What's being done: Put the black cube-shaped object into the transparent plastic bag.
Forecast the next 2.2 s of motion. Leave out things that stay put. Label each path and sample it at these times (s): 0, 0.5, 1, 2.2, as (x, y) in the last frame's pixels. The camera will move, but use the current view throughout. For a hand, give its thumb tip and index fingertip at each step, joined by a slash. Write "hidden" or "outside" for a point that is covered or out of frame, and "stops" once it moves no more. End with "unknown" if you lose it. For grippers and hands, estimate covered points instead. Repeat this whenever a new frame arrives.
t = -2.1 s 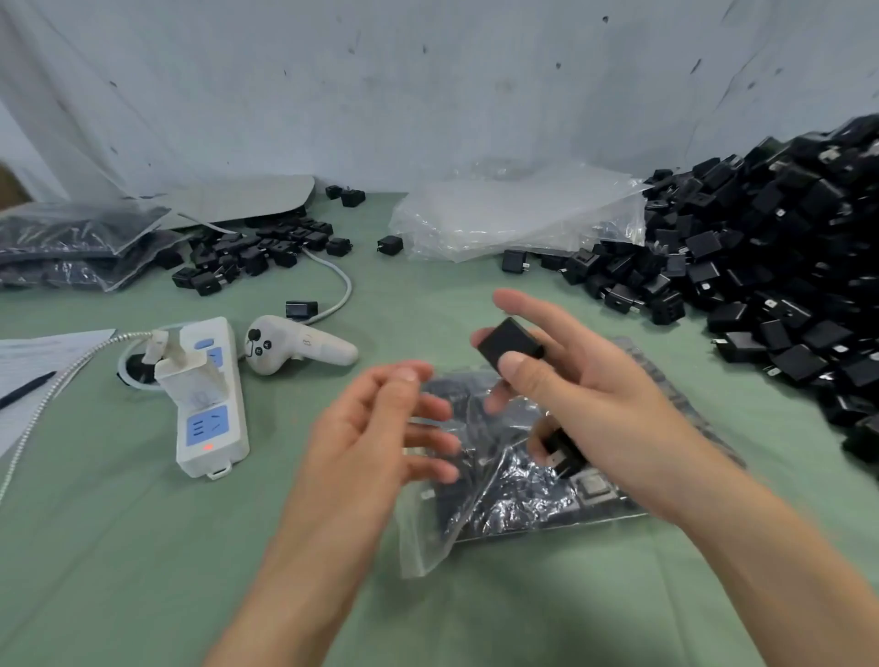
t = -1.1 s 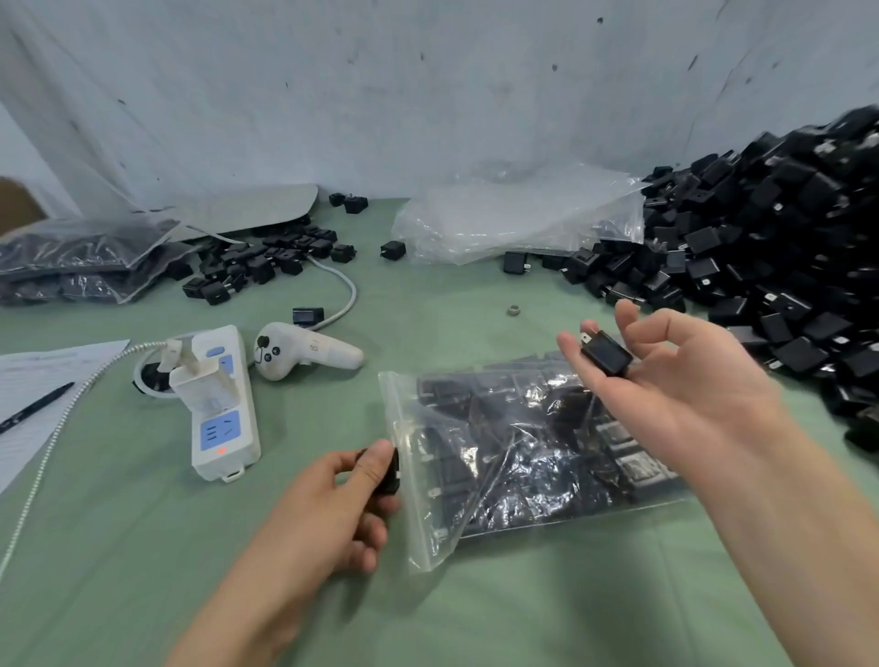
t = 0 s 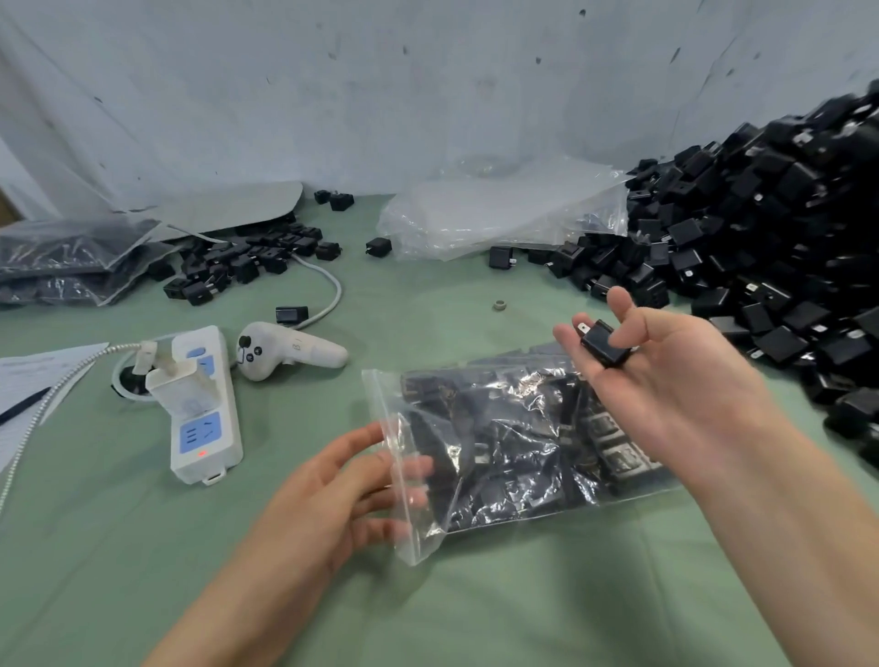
black cube charger: (604, 342) (571, 296) (433, 372) hidden
left hand: (395, 468)/(405, 432) (467, 478)/(461, 445) (406, 376)/(429, 371) (441, 474)/(430, 404)
right hand: (596, 340)/(592, 288) (568, 290)/(568, 278) (436, 400)/(420, 335) (539, 379)/(517, 351)

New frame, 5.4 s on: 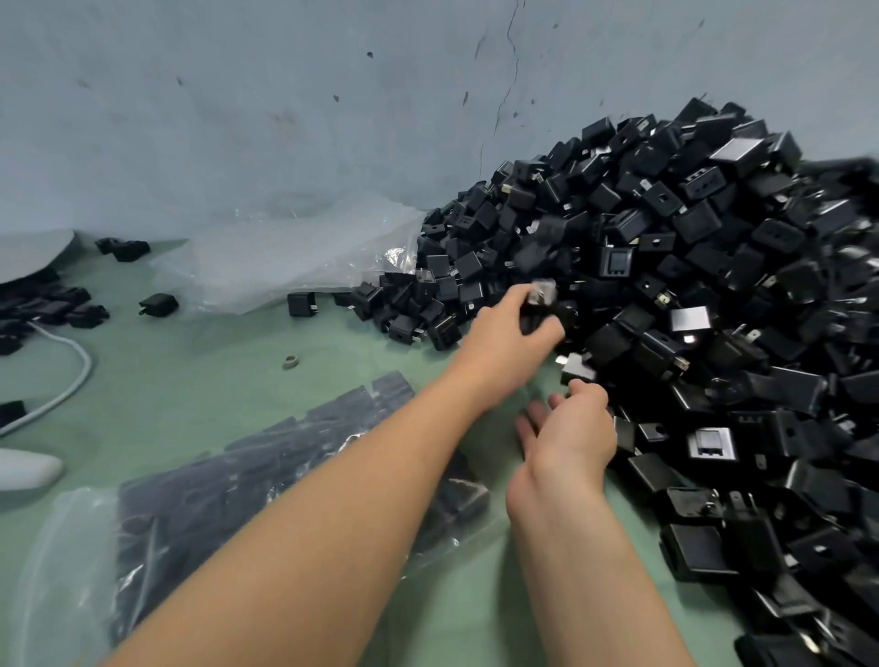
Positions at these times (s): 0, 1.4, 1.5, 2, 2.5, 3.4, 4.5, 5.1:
transparent zip bag of chargers: (247, 516) (247, 516) (247, 516) (240, 553) (245, 553) (231, 559) (236, 566) (234, 567)
black cube charger: hidden outside outside (42, 636) hidden hidden hidden hidden
black cube charger: hidden (374, 431) (371, 438) (376, 427) (378, 429) (355, 438) outside outside
black cube charger: hidden (379, 392) (374, 399) (377, 387) (380, 389) (357, 394) (305, 421) (303, 430)
black cube charger: hidden (412, 385) (408, 392) (411, 379) (413, 379) (392, 385) (347, 403) (343, 415)
black cube charger: hidden (425, 429) (422, 435) (424, 424) (428, 427) (406, 435) (359, 457) (354, 469)
left hand: (555, 318)/(548, 307) outside outside (6, 649)/(88, 646) (68, 630)/outside (47, 646)/(97, 657) outside/(24, 618) (64, 634)/(81, 630)
right hand: (567, 382)/(555, 373) (412, 367)/(389, 351) (409, 374)/(387, 363) (413, 362)/(384, 349) (414, 365)/(385, 352) (390, 371)/(363, 357) (345, 382)/(316, 371) (344, 392)/(312, 388)

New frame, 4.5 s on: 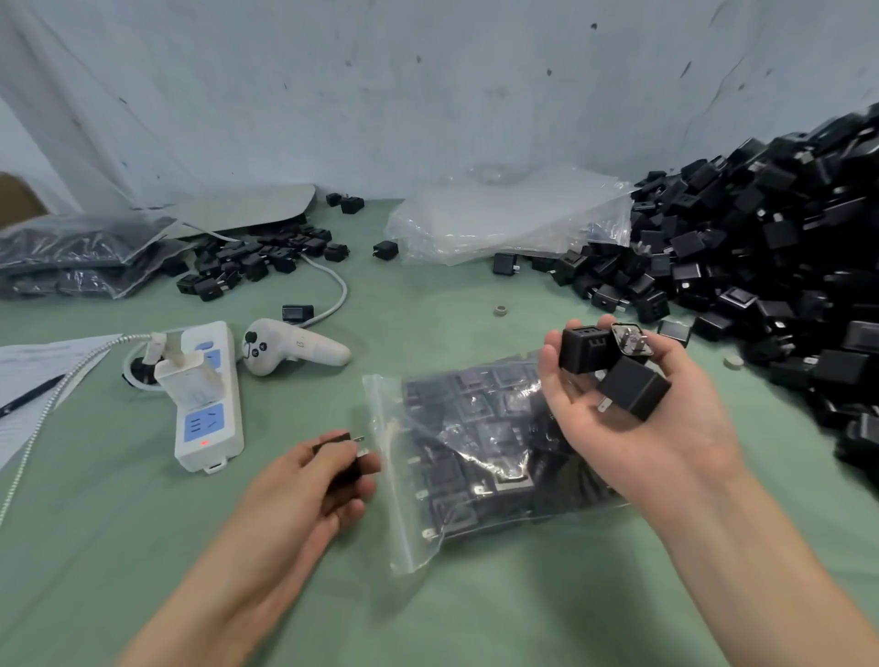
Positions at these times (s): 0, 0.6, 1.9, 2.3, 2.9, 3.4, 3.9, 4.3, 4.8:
transparent zip bag of chargers: (519, 447) (515, 448) (519, 451) (551, 447) (551, 447) (523, 435) (523, 434) (529, 440) (550, 430)
black cube charger: (341, 461) (404, 489) hidden hidden hidden hidden hidden hidden hidden
black cube charger: (586, 349) (586, 356) (565, 358) (481, 375) (361, 464) (424, 476) hidden hidden hidden
black cube charger: (630, 341) (627, 349) (607, 350) (524, 374) (593, 349) (655, 339) (650, 341) (632, 337) (433, 401)
black cube charger: (635, 386) (631, 395) (610, 395) (538, 420) (620, 384) (679, 371) (674, 373) (670, 370) (490, 469)
left hand: (357, 446)/(369, 443) (407, 458)/(413, 459) (443, 470)/(435, 477) (484, 383)/(477, 338) (364, 463)/(366, 443) (409, 440)/(436, 444) (428, 447)/(445, 451) (443, 458)/(471, 466) (424, 385)/(464, 415)
right hand: (631, 323)/(606, 310) (628, 331)/(605, 322) (606, 331)/(581, 324) (516, 358)/(464, 356) (590, 321)/(578, 317) (652, 320)/(637, 308) (649, 321)/(632, 309) (643, 322)/(617, 315) (404, 436)/(393, 375)

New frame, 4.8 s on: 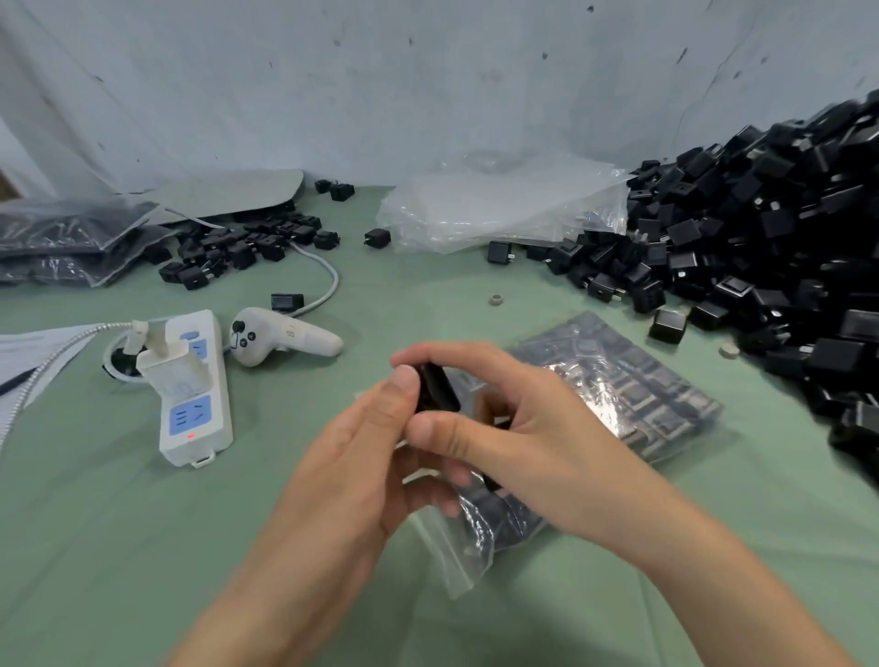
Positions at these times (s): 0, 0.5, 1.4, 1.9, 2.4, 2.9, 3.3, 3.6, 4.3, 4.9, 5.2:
transparent zip bag of chargers: (556, 419) (556, 419) (530, 436) stops
black cube charger: (434, 391) (378, 464) hidden hidden hidden hidden hidden hidden hidden hidden hidden
black cube charger: (494, 461) (606, 381) (623, 381) (621, 382) (620, 380) (614, 382) (596, 371) (513, 361) (412, 477) (482, 470) hidden
left hand: (425, 374)/(465, 405) (406, 475)/(406, 457) (466, 452)/(473, 437) (435, 437)/(432, 462) (437, 442)/(444, 451) (433, 437)/(441, 444) (457, 434)/(458, 440) (354, 382)/(365, 377) (418, 474)/(434, 466) (433, 426)/(465, 465) (457, 447)/(456, 474)
right hand: (404, 427)/(392, 363) (589, 308)/(559, 302) (607, 323)/(582, 308) (604, 325)/(580, 311) (602, 325)/(580, 311) (599, 328)/(574, 315) (589, 328)/(568, 316) (512, 360)/(500, 307) (583, 319)/(573, 270) (588, 324)/(581, 277) (583, 330)/(572, 284)

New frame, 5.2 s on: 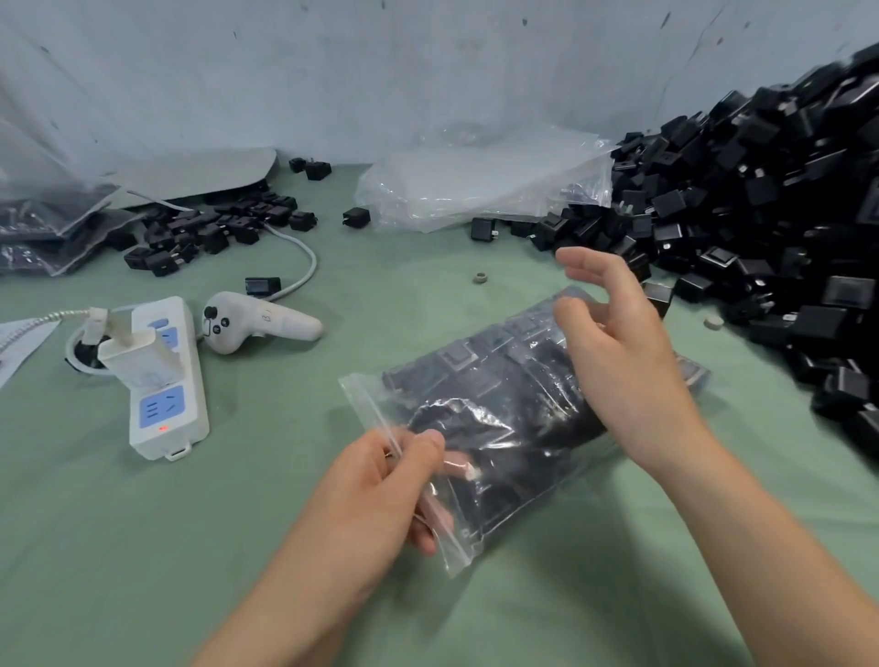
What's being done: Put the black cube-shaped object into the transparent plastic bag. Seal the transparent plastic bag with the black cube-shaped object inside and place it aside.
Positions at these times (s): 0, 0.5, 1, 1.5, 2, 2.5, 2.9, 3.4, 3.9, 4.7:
transparent zip bag of chargers: (519, 410) (528, 409) (533, 406) (528, 404) (514, 199) (501, 129) (488, 362) (491, 373) stops
black cube charger: hidden hidden hidden hidden hidden hidden (620, 473) (655, 418) (693, 360) (693, 360)
left hand: (442, 428)/(442, 455) (385, 399)/(411, 438) (355, 376)/(342, 396) (377, 384)/(381, 411) outside (328, 118)/(350, 148) (355, 430)/(375, 467) (372, 434)/(382, 471) (375, 442)/(386, 480) (376, 443)/(395, 489)
right hand: (569, 303)/(557, 256) (478, 380)/(454, 360) (414, 444)/(395, 409) (477, 557)/(473, 518) outside (648, 154)/(627, 197) (589, 490)/(568, 463) (596, 489)/(604, 493) (430, 509)/(407, 535) (385, 462)/(367, 479)

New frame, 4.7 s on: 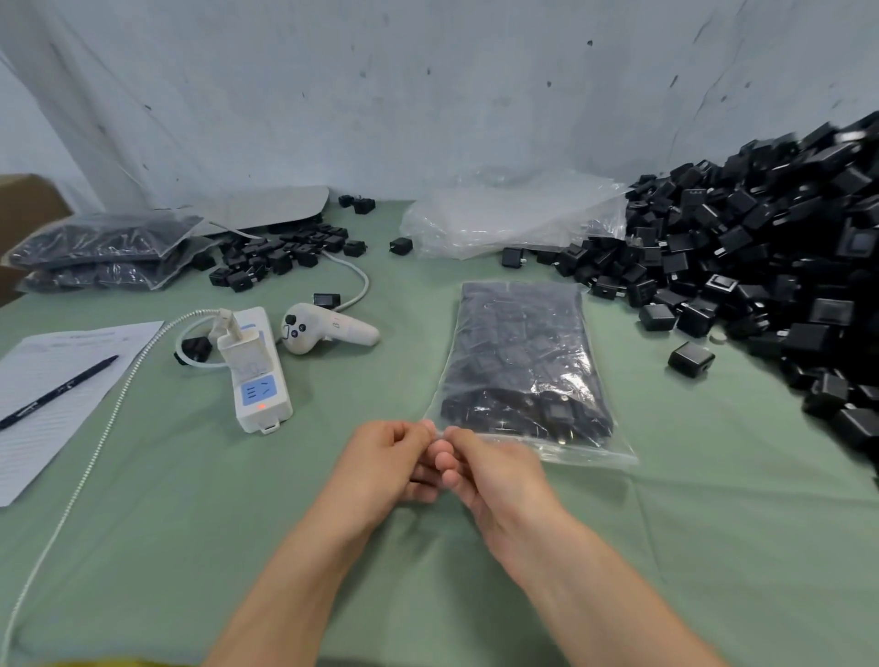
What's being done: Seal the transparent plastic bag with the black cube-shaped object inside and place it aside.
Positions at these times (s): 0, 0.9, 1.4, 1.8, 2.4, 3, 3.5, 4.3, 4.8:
transparent zip bag of chargers: (525, 367) (525, 371) (495, 374) (494, 377) (498, 377) (499, 378) (500, 378) (518, 389) (522, 388)
left hand: (434, 420)/(450, 455) (441, 420)/(453, 452) (374, 399)/(382, 423) (507, 446)/(515, 479) (539, 462)/(543, 499) (521, 458)/(527, 477) (416, 427)/(414, 430) (373, 395)/(390, 413) (463, 333)/(453, 386)
right hand: (441, 435)/(429, 445) (456, 437)/(446, 441) (532, 468)/(519, 488) (537, 475)/(520, 493) (537, 474)/(525, 500) (547, 475)/(540, 487) (553, 475)/(549, 485) (631, 422)/(625, 435) (589, 380)/(588, 365)

